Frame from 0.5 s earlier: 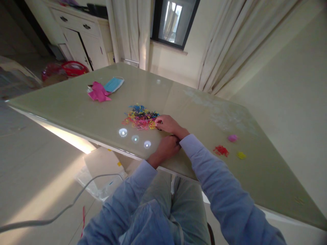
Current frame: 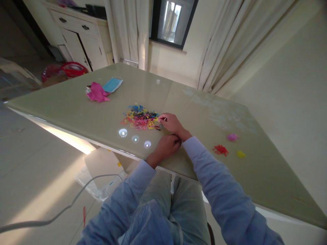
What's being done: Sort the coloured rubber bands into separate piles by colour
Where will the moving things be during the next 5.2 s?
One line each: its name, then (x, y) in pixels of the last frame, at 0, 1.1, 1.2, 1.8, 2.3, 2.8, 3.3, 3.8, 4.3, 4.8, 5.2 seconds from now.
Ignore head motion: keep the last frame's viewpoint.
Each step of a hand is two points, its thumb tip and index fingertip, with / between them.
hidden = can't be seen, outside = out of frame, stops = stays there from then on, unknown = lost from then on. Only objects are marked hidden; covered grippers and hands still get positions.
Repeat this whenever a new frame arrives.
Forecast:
yellow rubber band: (159, 120) (188, 123) (193, 129) (215, 146) (245, 155) hidden hidden hidden hidden hidden hidden
left hand: (178, 142)/(180, 144) (179, 142)/(179, 145) (180, 142)/(180, 144) (180, 141)/(179, 142) (181, 141)/(179, 141) (180, 141)/(177, 140) (180, 140)/(176, 139) (157, 130)/(156, 127) (158, 126)/(158, 129) (162, 128)/(161, 128) (162, 128)/(162, 128)
right hand: (159, 120)/(158, 121) (189, 125)/(189, 130) (195, 131)/(194, 135) (217, 152)/(218, 151) (248, 156)/(245, 155) (245, 157)/(242, 156) (236, 166)/(231, 161) (235, 169)/(229, 165) stops

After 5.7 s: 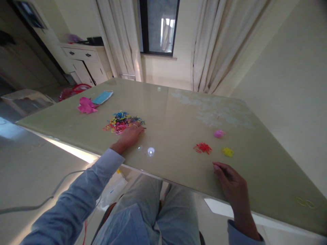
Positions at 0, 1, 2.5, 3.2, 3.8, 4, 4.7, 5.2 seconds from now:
pink rubber band: hidden hidden hidden hidden (134, 116) (136, 112) (184, 124) (210, 151)
left hand: (142, 130)/(143, 133) (213, 158)/(211, 158) (160, 146)/(160, 149) (160, 150)/(161, 151) (160, 150)/(162, 150) (160, 150)/(163, 149) (159, 148)/(161, 148) (158, 147)/(159, 147)
right hand: (215, 167)/(213, 165) (244, 174)/(241, 171) (215, 165)/(214, 164) (136, 131)/(137, 131) (133, 116)/(133, 117) (137, 112)/(137, 113) (186, 126)/(183, 124) (211, 153)/(209, 151)

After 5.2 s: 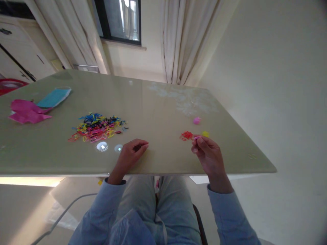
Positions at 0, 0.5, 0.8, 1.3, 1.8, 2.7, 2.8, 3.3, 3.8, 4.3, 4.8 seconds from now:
pink rubber band: (197, 137) (213, 148) (212, 149) (212, 149) (212, 149) (212, 149) (212, 149) (212, 149) (212, 149) (212, 149) hidden
pink rubber band: hidden hidden hidden hidden hidden hidden hidden (112, 127) (172, 137) (179, 124) (222, 141)
left hand: (147, 145)/(147, 145) (147, 145)/(148, 145) (146, 144)/(147, 144) (112, 131)/(115, 129) (115, 130)/(117, 132) (113, 128)/(115, 129) (113, 127)/(115, 129) (111, 127)/(113, 129) (173, 139)/(170, 145) (184, 129)/(179, 133) (221, 141)/(219, 145)
right hand: (198, 139)/(195, 138) (215, 147)/(214, 148) (215, 148)/(215, 147) (217, 151)/(215, 149) (218, 151)/(216, 148) (218, 151)/(217, 148) (218, 152)/(217, 148) (218, 152)/(217, 148) (218, 151)/(216, 148) (219, 151)/(216, 148) (232, 157)/(230, 155)

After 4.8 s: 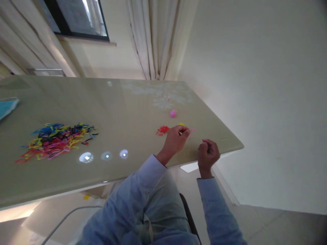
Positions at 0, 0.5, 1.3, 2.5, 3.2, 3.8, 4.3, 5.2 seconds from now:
red rubber band: hidden hidden hidden hidden hidden hidden (85, 132) (144, 122)
left hand: (191, 130)/(190, 134) (190, 135)/(188, 137) (170, 146)/(171, 145) (128, 148)/(132, 148) (127, 150)/(131, 150) (127, 150)/(131, 150) (128, 150)/(131, 152) (128, 146)/(131, 148)
right hand: (204, 143)/(202, 141) (212, 148)/(211, 147) (206, 144)/(205, 141) (92, 142)/(92, 143) (90, 140)/(92, 142) (85, 135)/(88, 138) (87, 134)/(86, 134) (143, 125)/(137, 123)

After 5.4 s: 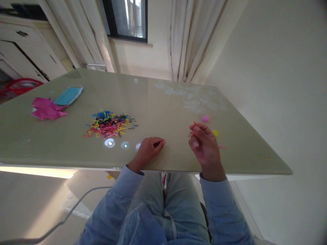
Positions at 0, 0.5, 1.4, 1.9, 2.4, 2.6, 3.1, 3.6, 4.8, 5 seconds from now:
red rubber band: (194, 126) (198, 132) hidden hidden hidden hidden hidden hidden hidden hidden
yellow rubber band: hidden hidden hidden hidden hidden hidden (150, 133) (202, 131) (219, 140) (219, 140)
left hand: (164, 142)/(165, 144) (164, 142)/(165, 144) (155, 138)/(155, 140) (118, 133)/(117, 129) (122, 132)/(123, 135) (123, 130)/(125, 133) (149, 132)/(149, 134) (202, 127)/(200, 130) (219, 156)/(215, 148) (219, 168)/(215, 147)
right hand: (195, 127)/(193, 125) (199, 133)/(197, 132) (196, 142)/(193, 141) (195, 143)/(193, 142) (195, 144)/(192, 142) (195, 144)/(193, 141) (195, 143)/(192, 142) (194, 145)/(191, 144) (194, 146)/(189, 139) (191, 148)/(188, 140)

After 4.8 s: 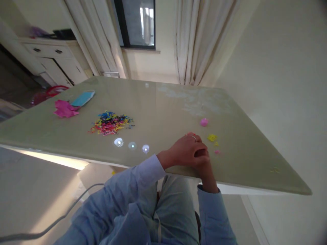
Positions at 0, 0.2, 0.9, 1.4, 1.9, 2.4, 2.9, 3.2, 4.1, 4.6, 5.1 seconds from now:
yellow rubber band: hidden hidden hidden hidden (125, 122) (133, 119) (164, 120) (172, 123) (214, 137) hidden hidden
left hand: (208, 160)/(207, 152) (207, 174)/(207, 151) (155, 139)/(157, 133) (152, 145)/(155, 146) (153, 146)/(155, 148) (151, 144)/(155, 143) (151, 143)/(154, 143) (150, 142)/(153, 143) (151, 142)/(153, 143) (151, 142)/(152, 143) (137, 133)/(140, 133)
right hand: (188, 149)/(184, 142) (186, 151)/(184, 143) (159, 126)/(159, 127) (127, 124)/(127, 124) (127, 123)/(127, 125) (132, 122)/(136, 122) (162, 123)/(164, 125) (170, 126)/(171, 128) (214, 137)/(213, 137) (179, 145)/(177, 146) (180, 146)/(178, 147)

